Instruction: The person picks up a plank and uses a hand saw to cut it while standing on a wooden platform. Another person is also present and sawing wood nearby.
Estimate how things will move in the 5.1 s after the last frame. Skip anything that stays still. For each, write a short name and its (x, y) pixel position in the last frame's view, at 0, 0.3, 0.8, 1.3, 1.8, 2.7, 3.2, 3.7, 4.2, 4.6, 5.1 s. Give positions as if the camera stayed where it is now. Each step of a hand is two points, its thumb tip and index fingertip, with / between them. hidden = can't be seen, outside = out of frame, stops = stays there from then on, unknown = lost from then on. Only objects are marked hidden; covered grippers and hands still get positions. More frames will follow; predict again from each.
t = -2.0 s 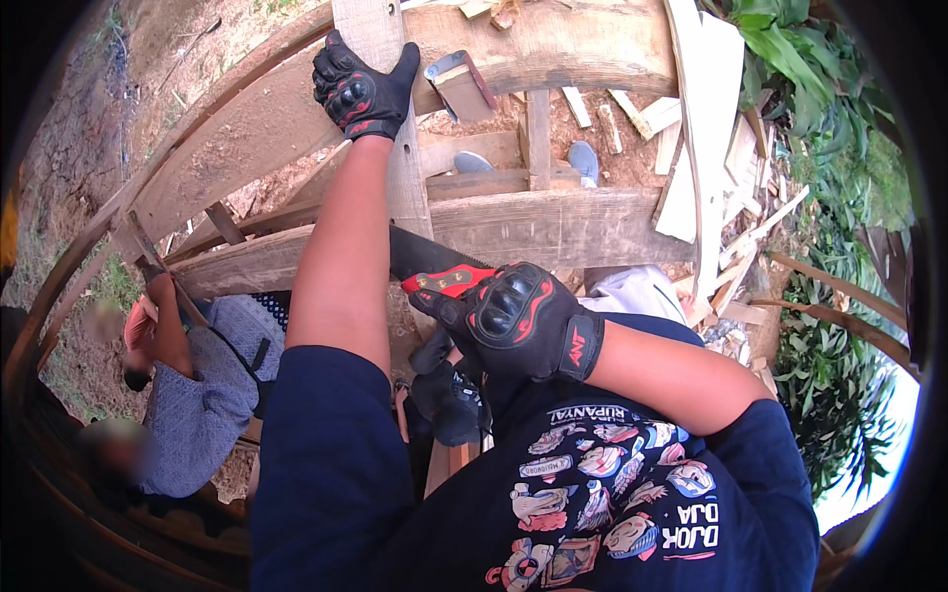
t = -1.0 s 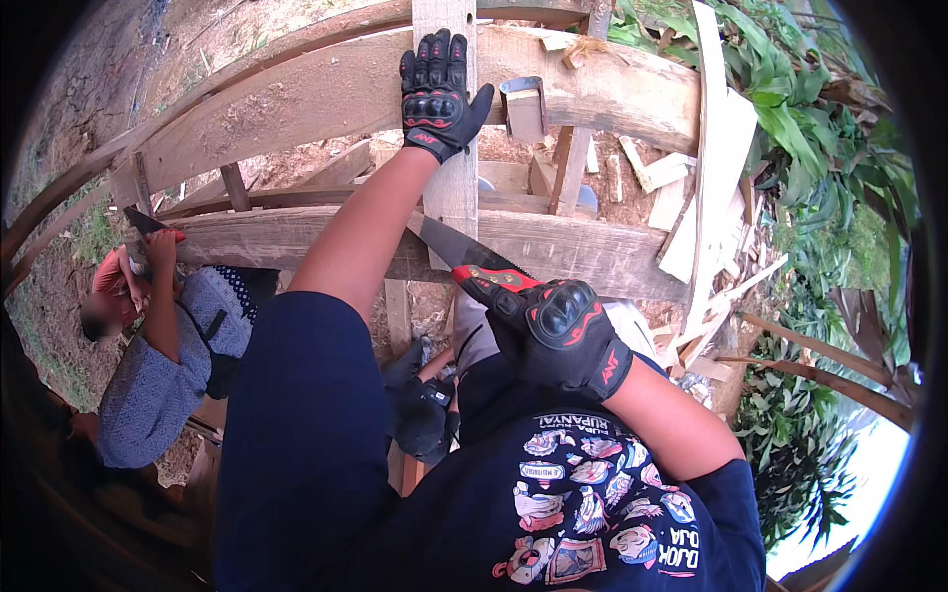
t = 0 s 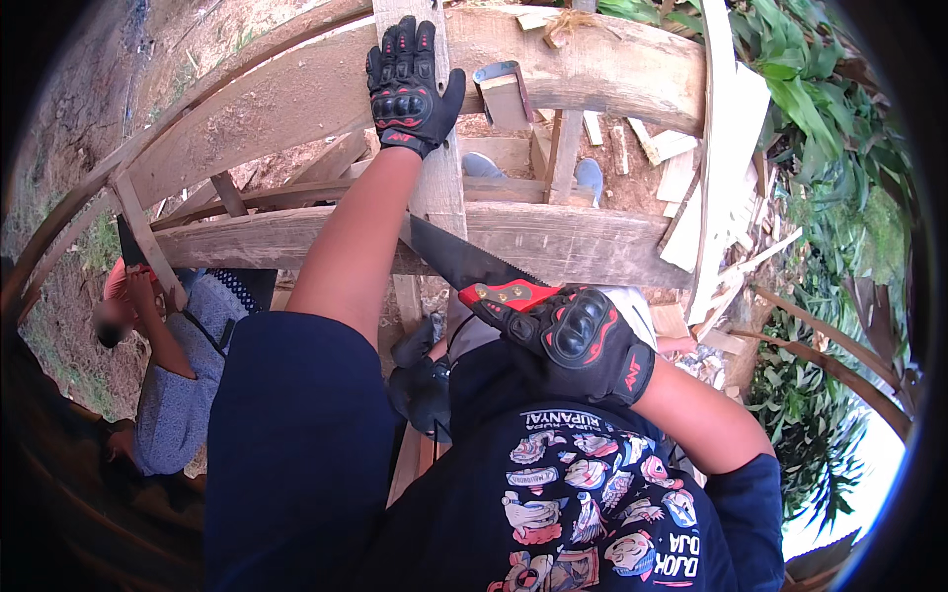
hand saw with red handle: (481, 280) (497, 288) (507, 285) (441, 253) (430, 238) (533, 257) (546, 281) (544, 273) (496, 255) (501, 247) (515, 263)
long pale wooden plank with holes: (428, 126) (432, 127) (430, 125) (425, 123) (425, 123) (423, 124) (408, 5) outside (429, 34) (417, 32) (415, 33)
left hand: (461, 72)/(425, 23) (459, 69)/(425, 20) (458, 71)/(424, 21) (457, 70)/(424, 22) (458, 71)/(425, 23) (450, 74)/(413, 25) (468, 70)/(431, 20) (503, 55)/(458, 16) (429, 188)/(396, 208) (428, 187)/(397, 203) (404, 197)/(383, 219)
right hand: (520, 343)/(489, 303) (540, 352)/(503, 314) (559, 353)/(524, 319) (474, 300)/(437, 273) (453, 271)/(423, 255) (591, 314)/(550, 272) (626, 341)/(600, 317) (601, 307)/(579, 281) (598, 280)/(572, 257) (594, 273)/(568, 240) (605, 297)/(575, 271)

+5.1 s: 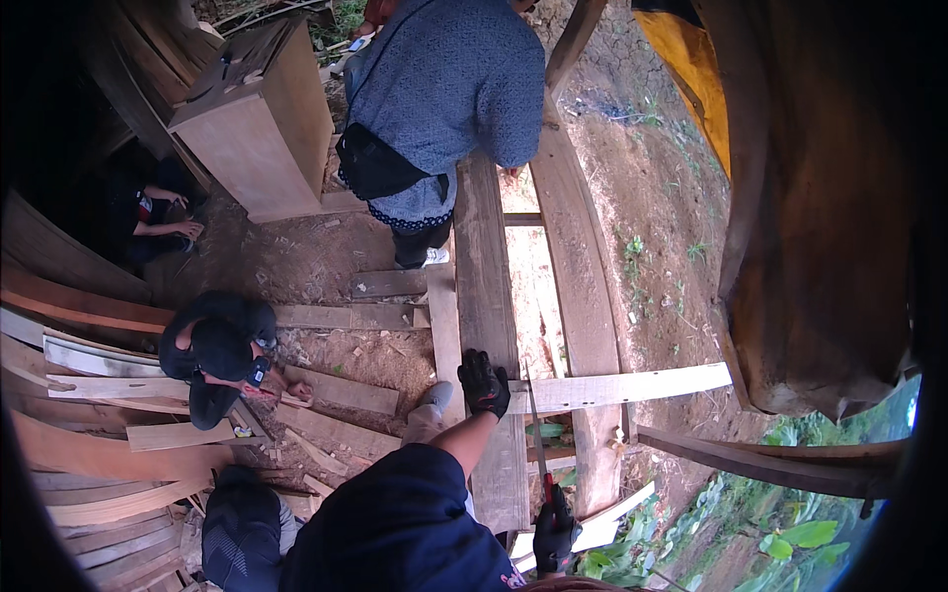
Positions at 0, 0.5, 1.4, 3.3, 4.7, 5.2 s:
hand saw with red handle: (541, 456) (550, 447) (571, 419) (546, 391) (541, 350) (547, 426)
right hand: (549, 505)/(556, 485) (557, 505)/(564, 487) (582, 476)/(588, 447) (549, 436)/(556, 418) (542, 383)/(547, 365) (550, 470)/(558, 449)

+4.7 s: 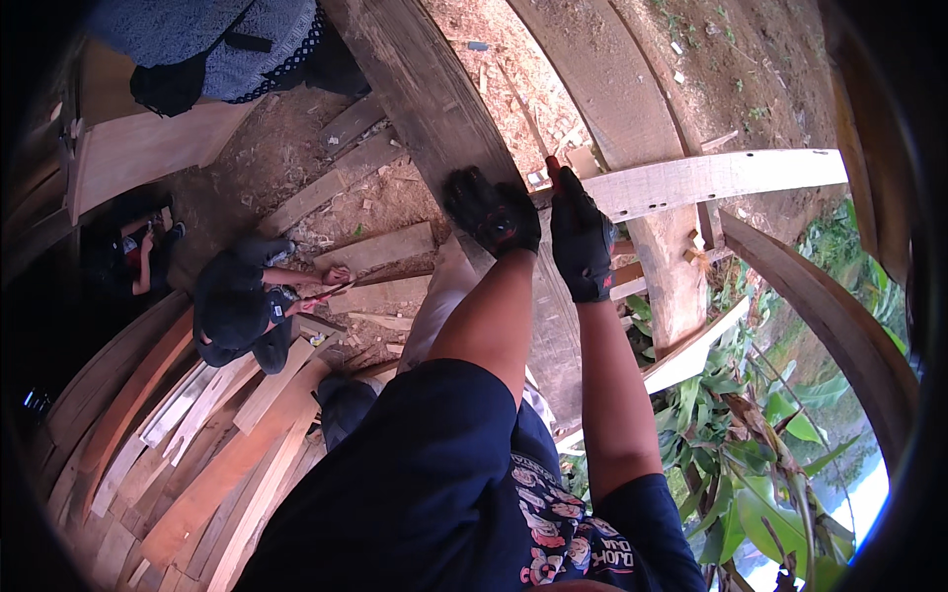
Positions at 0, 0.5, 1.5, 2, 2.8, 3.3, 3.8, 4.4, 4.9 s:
hand saw with red handle: (544, 148) (584, 278) (558, 208) (622, 191) (679, 154) (693, 153) (697, 144) (681, 156) (696, 174)
long pale wooden plank with holes: (681, 179) (683, 174) (686, 182) (715, 180) stops
small wooden offcut: hidden hidden (535, 207) (540, 205) (531, 213) (534, 232) (542, 227) (475, 150) (475, 150)
left hand: (501, 189)/(472, 171) (492, 187)/(465, 169) (497, 190)/(472, 173) (480, 183)/(454, 170) (489, 181)/(458, 167) (535, 179)/(490, 159) (547, 237)/(529, 179) (597, 171)/(569, 112) (639, 223)/(609, 196)
right hand: (562, 202)/(561, 169) (598, 352)/(606, 316) (568, 254)/(571, 218) (643, 271)/(677, 221) (679, 216)/(689, 198) (708, 205)/(710, 189) (712, 190)/(712, 171) (684, 215)/(687, 198) (697, 226)/(712, 207)

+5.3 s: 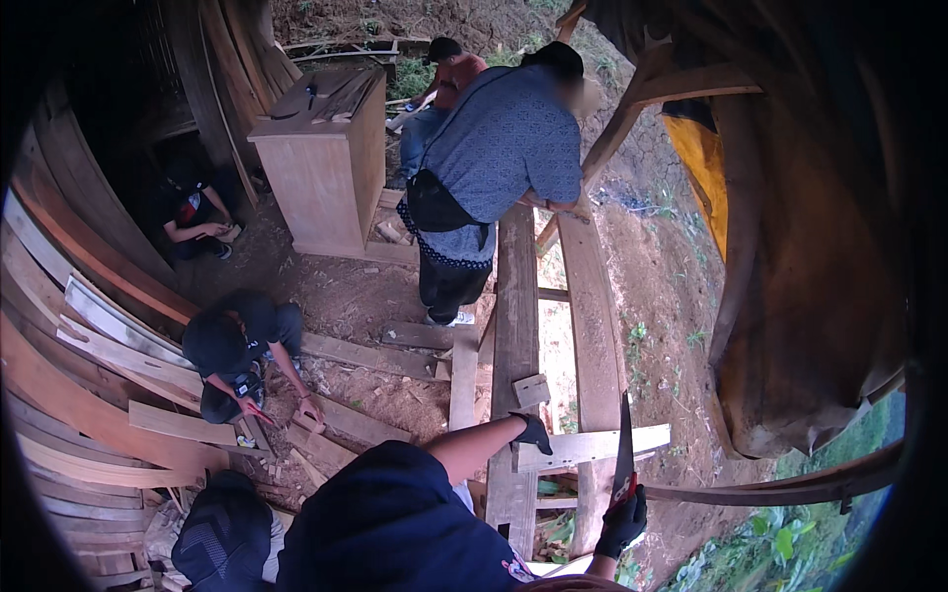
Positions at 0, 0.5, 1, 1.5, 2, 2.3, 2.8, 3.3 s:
hand saw with red handle: (624, 459) (623, 477) (601, 491) (614, 486) (619, 482) (618, 483) (617, 491) (595, 497)
long pale wooden plank with holes: (592, 445) (539, 444) (530, 443) (524, 448) (518, 446) (516, 445) (534, 446) (530, 443)
left hand: (547, 459)/(535, 443) (470, 452)/(464, 438) (460, 435)/(447, 421) (464, 435)/(453, 430) (460, 421)/(449, 434) (463, 412)/(461, 427) (459, 411)/(458, 427) (432, 409)/(433, 427)
right hand: (635, 498)/(640, 488) (635, 510)/(642, 497) (620, 517)/(619, 506) (641, 507)/(639, 494) (650, 502)/(644, 490) (647, 509)/(640, 498) (638, 520)/(634, 507) (612, 530)/(611, 517)

